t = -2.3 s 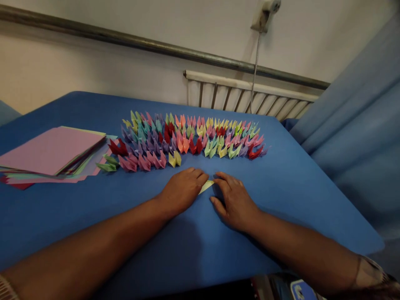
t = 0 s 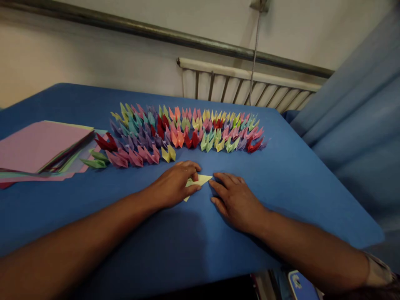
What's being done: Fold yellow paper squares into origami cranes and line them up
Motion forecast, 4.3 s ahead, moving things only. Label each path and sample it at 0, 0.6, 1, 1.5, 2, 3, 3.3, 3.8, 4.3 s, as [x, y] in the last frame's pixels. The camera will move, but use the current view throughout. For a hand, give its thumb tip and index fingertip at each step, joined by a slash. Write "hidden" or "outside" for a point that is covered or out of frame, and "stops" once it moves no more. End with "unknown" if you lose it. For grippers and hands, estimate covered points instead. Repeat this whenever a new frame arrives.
right hand: [213, 198]/[209, 182] [212, 199]/[205, 182] [210, 200]/[205, 180] [210, 200]/[203, 183] [211, 197]/[207, 179] [212, 197]/[211, 178] [212, 196]/[208, 179] [212, 196]/[209, 178] [202, 199]/[206, 173]

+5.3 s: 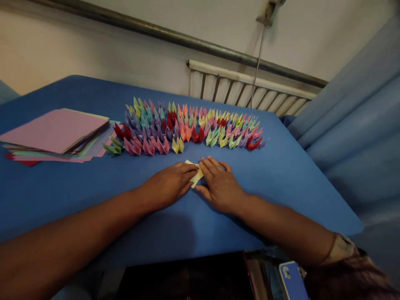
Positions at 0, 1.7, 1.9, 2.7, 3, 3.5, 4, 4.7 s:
yellow origami paper: [196, 174] [188, 175] [192, 174] [192, 169] [197, 160] [197, 164] [200, 167] [203, 168]
right hand: [197, 186]/[201, 163] [192, 205]/[195, 173] [198, 196]/[205, 168] [200, 172]/[194, 169] [206, 164]/[209, 147] [200, 168]/[204, 167] [203, 166]/[205, 161] [211, 180]/[208, 173]

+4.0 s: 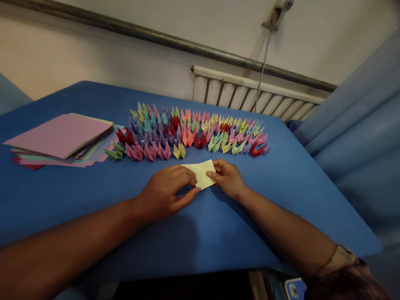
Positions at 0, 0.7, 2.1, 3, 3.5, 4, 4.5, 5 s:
yellow origami paper: [202, 174] [205, 174] [204, 174] [206, 174] [211, 177] [206, 176] stops
left hand: [197, 189]/[196, 189] [201, 189]/[203, 185] [195, 189]/[199, 183] [202, 188]/[206, 185] [208, 198]/[211, 187] [194, 186]/[202, 185] [199, 189]/[199, 184] [198, 180]/[198, 179]
right hand: [205, 172]/[207, 168] [213, 187]/[210, 180] [219, 194]/[212, 184] [218, 172]/[215, 172] [219, 184]/[213, 170] [212, 191]/[206, 184] [213, 187]/[209, 182] [210, 180]/[213, 182]

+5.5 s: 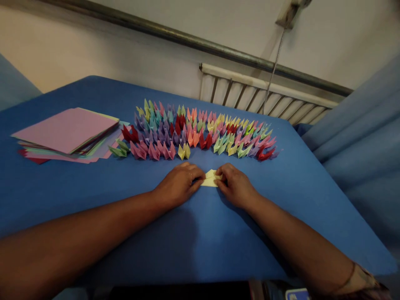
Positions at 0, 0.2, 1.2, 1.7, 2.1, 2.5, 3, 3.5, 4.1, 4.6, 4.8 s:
yellow origami paper: [210, 178] [210, 179] [210, 180] [210, 181] [212, 180] [211, 182] [210, 182] [210, 189] stops
left hand: [204, 182]/[205, 182] [203, 181]/[205, 182] [202, 185]/[204, 184] [203, 184]/[207, 183] [207, 197]/[214, 192] [208, 205]/[215, 196] [210, 216]/[220, 205] [206, 200]/[213, 194] [206, 199]/[214, 190] stops
right hand: [217, 181]/[216, 179] [218, 182]/[209, 174] [217, 182]/[210, 176] [215, 189]/[213, 186] [218, 179]/[213, 167] [217, 180]/[215, 183] [217, 183]/[213, 182] [217, 187]/[214, 185] [217, 180]/[212, 169] stops

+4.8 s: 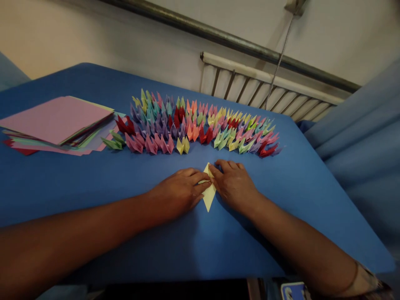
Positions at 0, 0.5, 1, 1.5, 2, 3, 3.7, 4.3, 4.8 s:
left hand: [206, 194]/[213, 187] [204, 196]/[213, 187] [205, 192]/[211, 185] [206, 190]/[210, 192] [207, 191]/[205, 193] [203, 180]/[199, 183] [195, 190]/[202, 188] [197, 198]/[206, 184] [198, 196]/[207, 183]
right hand: [212, 178]/[208, 166] [217, 183]/[210, 170] [214, 190]/[212, 186] [213, 191]/[212, 186] [211, 193]/[212, 185] [215, 180]/[217, 184] [223, 195]/[212, 183] [221, 195]/[212, 183] [218, 191]/[212, 186]

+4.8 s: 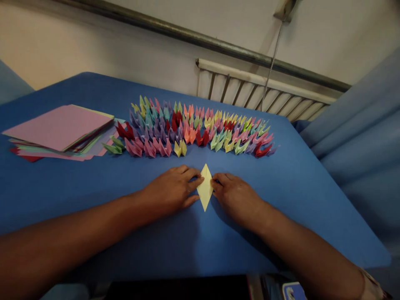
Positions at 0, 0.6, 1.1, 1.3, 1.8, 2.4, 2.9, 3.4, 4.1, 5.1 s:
yellow origami paper: [206, 187] [206, 186] [202, 186] [199, 194] [204, 169] [210, 169] [208, 182] [203, 177] [204, 169] [208, 175]
left hand: [197, 197]/[205, 184] [197, 184]/[200, 175] [197, 174]/[199, 154] [202, 187]/[207, 172] [202, 176]/[201, 163] [205, 175]/[205, 182] [207, 185]/[205, 182] [201, 172]/[197, 159] [201, 172]/[205, 163] [208, 193]/[208, 173]
right hand: [216, 191]/[210, 187] [208, 187]/[210, 171] [213, 188]/[204, 191] [214, 190]/[206, 195] [222, 171]/[226, 153] [213, 171]/[209, 171] [213, 178]/[212, 183] [209, 173]/[208, 179] [218, 175]/[212, 157] [209, 176]/[212, 167]

